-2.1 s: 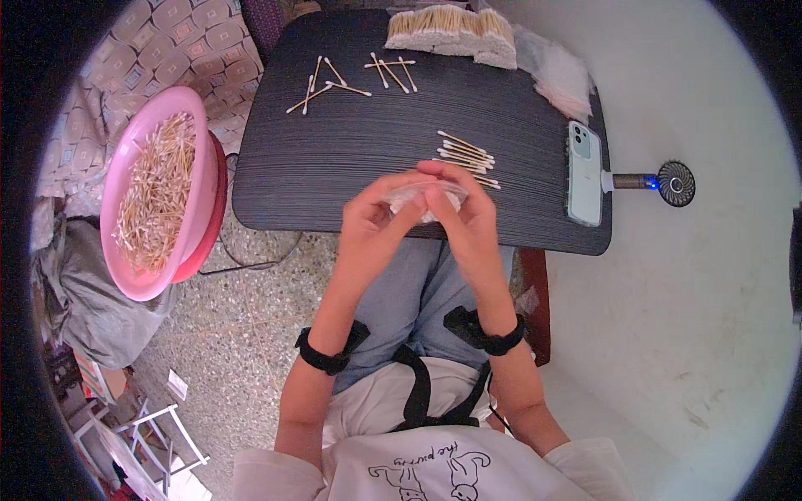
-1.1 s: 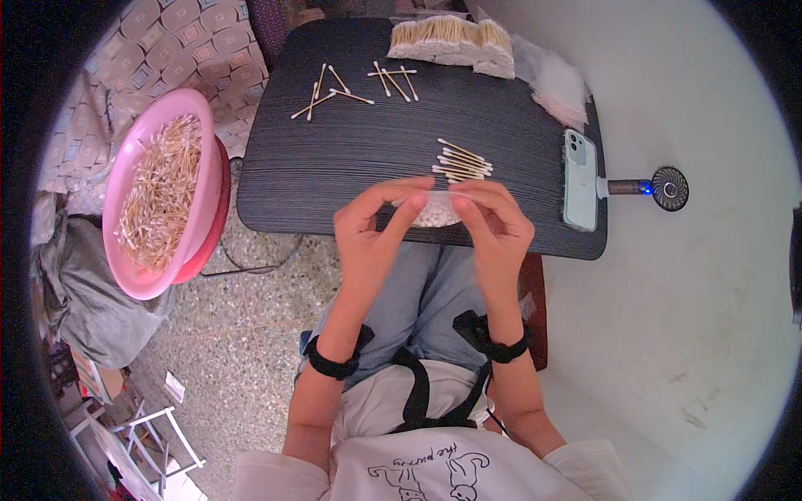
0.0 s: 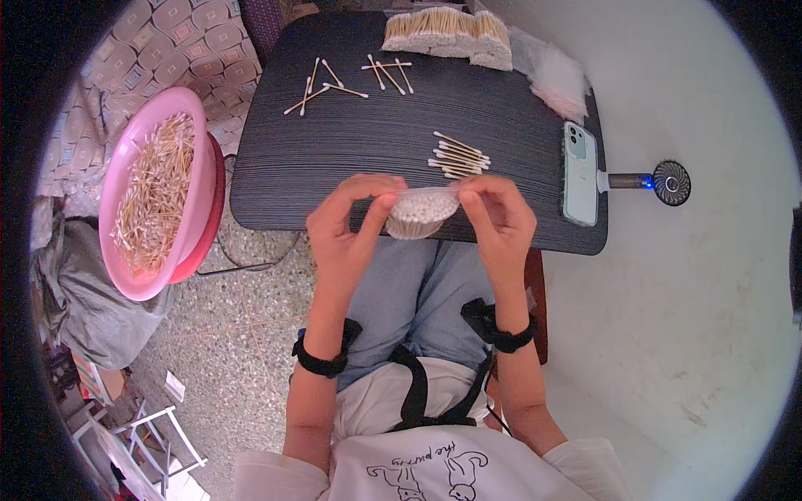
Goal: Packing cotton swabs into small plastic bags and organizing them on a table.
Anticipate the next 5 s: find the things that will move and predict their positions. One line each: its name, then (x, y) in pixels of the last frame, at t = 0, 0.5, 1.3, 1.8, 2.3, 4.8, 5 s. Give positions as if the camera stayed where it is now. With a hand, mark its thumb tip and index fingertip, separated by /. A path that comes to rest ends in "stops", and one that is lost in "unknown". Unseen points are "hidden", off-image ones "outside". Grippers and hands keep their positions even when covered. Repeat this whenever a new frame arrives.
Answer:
clear plastic bag filled with cotton swabs: (421, 212) (423, 214) (424, 221) (422, 218) (419, 221) (470, 73) (470, 73)
left hand: (396, 200)/(394, 189) (412, 203)/(409, 194) (422, 205)/(420, 193) (408, 198)/(405, 188) (410, 203)/(408, 187) unknown
right hand: (460, 198)/(462, 186) (445, 202)/(448, 189) (431, 207)/(438, 192) (437, 205)/(442, 191) (442, 205)/(446, 197) (487, 217)/(481, 206) (494, 203)/(489, 191)

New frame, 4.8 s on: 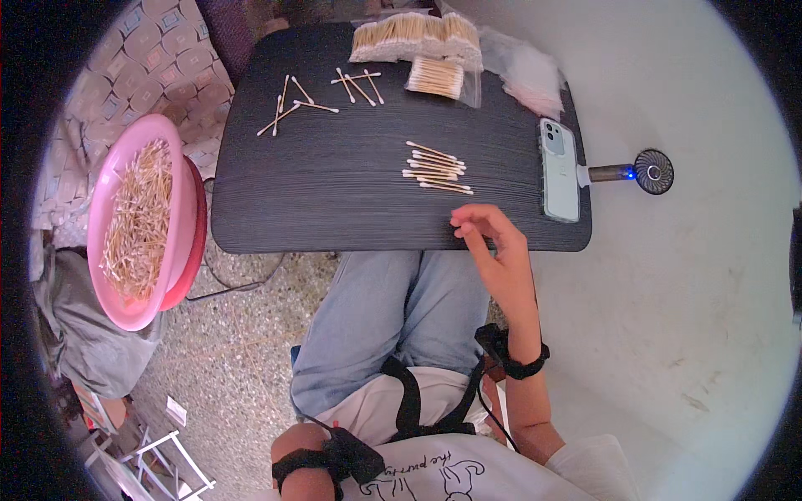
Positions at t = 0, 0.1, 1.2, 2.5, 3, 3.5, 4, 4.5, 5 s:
empty clear plastic zip bag: hidden hidden hidden (496, 137) (521, 127) (508, 119) stops
empty clear plastic zip bag: hidden hidden hidden (500, 134) (529, 123) (513, 116) (521, 125) stops
right hand: (464, 223)/(458, 213) (471, 208)/(465, 196) (521, 77)/(526, 77) (519, 152)/(523, 149) (544, 151)/(549, 153) (501, 147)/(520, 152) (492, 153)/(504, 134) (486, 148)/(491, 144) (521, 142)/(529, 136)

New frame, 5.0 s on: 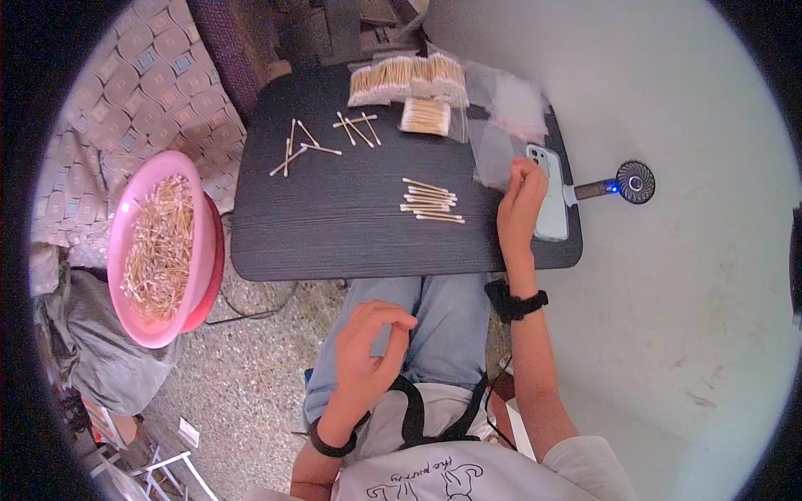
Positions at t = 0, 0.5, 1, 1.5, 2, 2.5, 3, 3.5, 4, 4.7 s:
empty clear plastic zip bag: (496, 153) (497, 152) (493, 157) (411, 229) (352, 245) (371, 239) (374, 273) (366, 236) (366, 200) (343, 207)
left hand: (400, 326)/(408, 320) (430, 341)/(435, 339) (398, 309)/(402, 305) (404, 296)/(407, 257) (340, 261)/(363, 245) (363, 262)/(359, 249) (350, 272)/(350, 265) (332, 233)/(336, 230) (344, 221)/(345, 214) (348, 217)/(333, 212)
right hand: (510, 171)/(517, 165) (475, 186)/(484, 175) (511, 181)/(517, 180) (398, 298)/(397, 284) (376, 293)/(378, 274) (385, 268)/(386, 251) (391, 257)/(392, 241) (385, 200)/(388, 203) (380, 237)/(378, 207) (361, 249)/(360, 221)

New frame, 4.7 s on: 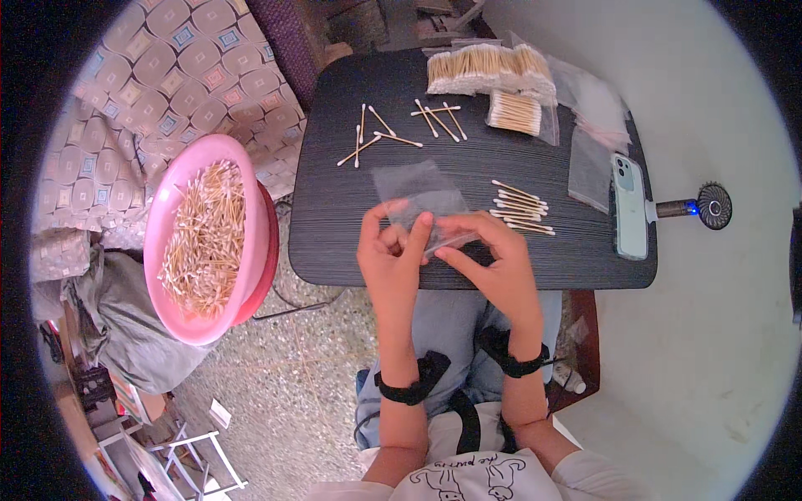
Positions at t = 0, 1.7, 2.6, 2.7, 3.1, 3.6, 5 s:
empty clear plastic zip bag: (422, 204) (456, 193) (441, 196) stops
left hand: (428, 217)/(409, 209) (437, 234)/(428, 228) (428, 248)/(421, 229) (413, 244)/(404, 228) (402, 236)/(399, 231) stops
right hand: (443, 254)/(443, 223) (459, 233)/(458, 206) (460, 362)/(470, 326) (484, 414)/(492, 380) outside outside (677, 474)/outside

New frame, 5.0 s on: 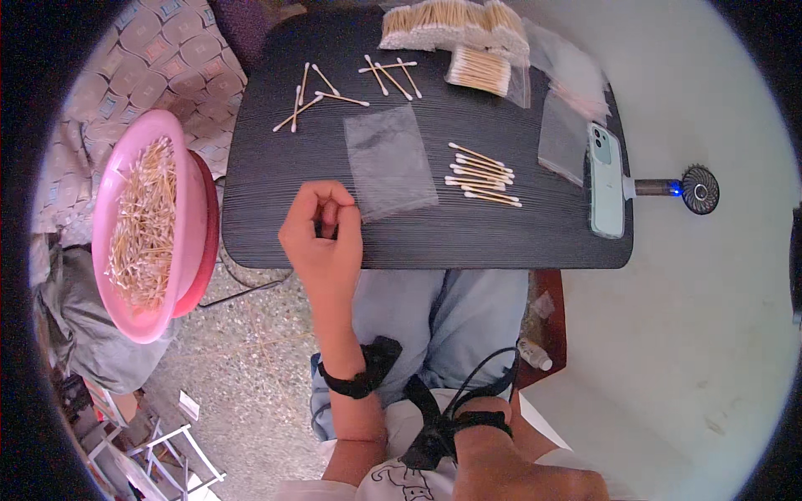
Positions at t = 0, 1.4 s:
right hand: (664, 498)/outside outside

